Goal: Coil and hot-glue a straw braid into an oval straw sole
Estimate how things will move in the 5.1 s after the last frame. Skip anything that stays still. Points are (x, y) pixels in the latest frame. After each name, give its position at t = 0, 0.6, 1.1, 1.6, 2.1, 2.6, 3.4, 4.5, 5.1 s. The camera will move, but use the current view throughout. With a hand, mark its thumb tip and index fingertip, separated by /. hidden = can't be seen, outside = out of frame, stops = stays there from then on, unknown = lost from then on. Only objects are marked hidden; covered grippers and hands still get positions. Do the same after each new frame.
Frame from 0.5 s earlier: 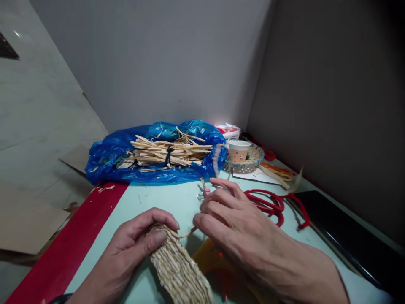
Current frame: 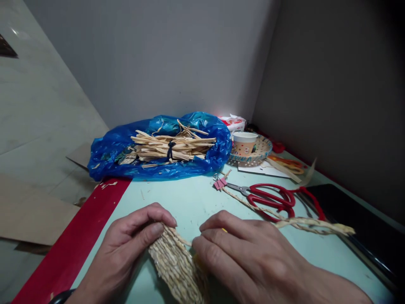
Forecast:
oval coiled straw braid sole: (175, 266) (176, 264) (176, 260) (174, 255) (173, 253) (173, 244) (182, 250) (179, 226) (181, 232)
left hand: (166, 222)/(169, 229) (168, 218)/(172, 225) (163, 216)/(166, 223) (163, 215)/(164, 220) (165, 213)/(166, 218) (163, 209)/(164, 211) (182, 263)/(191, 227) (133, 193)/(139, 180) (173, 220)/(172, 217)
right hand: (210, 255)/(201, 268) (210, 253)/(198, 269) (210, 261)/(190, 257) (205, 255)/(191, 259) (206, 256)/(193, 268) (190, 265)/(186, 231) (206, 269)/(196, 248) (208, 245)/(198, 214) (200, 258)/(189, 216)

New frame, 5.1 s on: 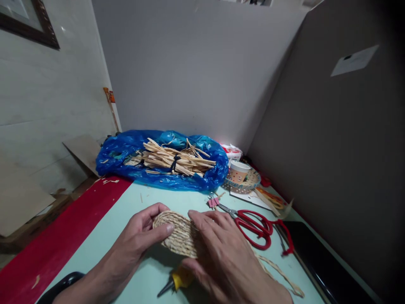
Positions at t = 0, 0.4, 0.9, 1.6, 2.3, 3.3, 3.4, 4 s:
oval coiled straw braid sole: (180, 234) (182, 237) (172, 222) (174, 251) (163, 244) (154, 232) stops
left hand: (177, 221)/(174, 220) (179, 226)/(173, 226) (169, 211)/(165, 201) (183, 236)/(186, 225) (176, 222)/(178, 213) (167, 207)/(165, 197) (167, 207)/(164, 196) (166, 209)/(161, 198)
right hand: (191, 262)/(189, 221) (189, 264)/(189, 222) (226, 226)/(219, 240) (209, 231)/(200, 233) (227, 212)/(214, 206) (209, 238)/(196, 223) (207, 239)/(194, 224) (203, 245)/(192, 226)

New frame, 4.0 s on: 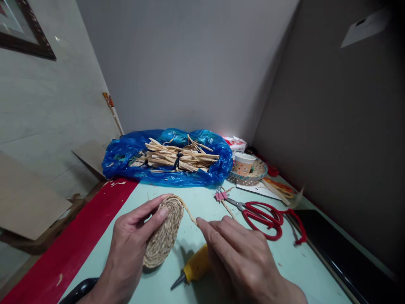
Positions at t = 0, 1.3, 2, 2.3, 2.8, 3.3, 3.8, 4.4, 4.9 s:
oval coiled straw braid sole: (163, 231) (183, 230) (208, 269) (214, 267) (209, 259) (189, 231) (180, 216) stops
pink binder clip: (221, 196) (221, 196) (221, 196) (221, 196) (221, 196) hidden hidden hidden (243, 223)
left hand: (170, 206)/(166, 196) (182, 206)/(176, 203) (206, 233)/(206, 227) (212, 239)/(207, 247) (207, 233)/(206, 247) (188, 214)/(186, 222) (179, 201)/(171, 204) (177, 204)/(171, 208) (173, 203)/(168, 205)
right hand: (210, 240)/(197, 222) (194, 242)/(186, 215) (221, 253)/(206, 246) (224, 247)/(217, 240) (217, 236)/(217, 236) (238, 201)/(237, 212) (205, 232)/(189, 227) (200, 245)/(183, 232) (236, 184)/(229, 184)

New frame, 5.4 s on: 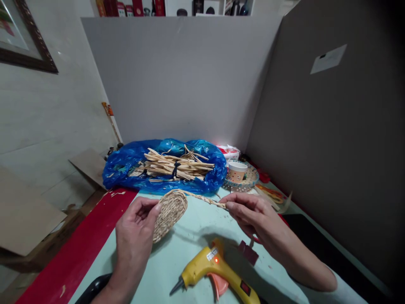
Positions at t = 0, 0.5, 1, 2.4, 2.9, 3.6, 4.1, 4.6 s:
oval coiled straw braid sole: (167, 215) (168, 217) (182, 236) (180, 281) (168, 248) (176, 249) (187, 275) (189, 260)
pink binder clip: (248, 252) (239, 248) (251, 217) hidden hidden hidden hidden (255, 217)
left hand: (164, 204)/(159, 206) (167, 204)/(159, 205) (186, 218)/(179, 218) (182, 258)/(179, 262) (170, 224)/(166, 229) (184, 226)/(178, 232) (193, 245)/(189, 251) (192, 240)/(194, 229)
right hand: (224, 202)/(222, 208) (224, 199)/(221, 202) (239, 186)/(233, 187) unknown

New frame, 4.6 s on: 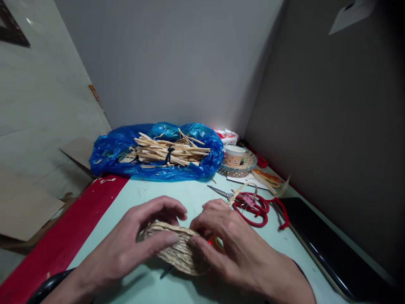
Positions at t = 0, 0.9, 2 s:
oval coiled straw braid sole: (177, 247) (179, 230) (144, 207)
red-handled scissors: (246, 204) (246, 204) (242, 194)
left hand: (180, 227)/(184, 216) (174, 206)/(172, 196) (142, 196)/(138, 186)
right hand: (194, 239)/(193, 246) (204, 213)/(197, 221) (247, 213)/(243, 203)

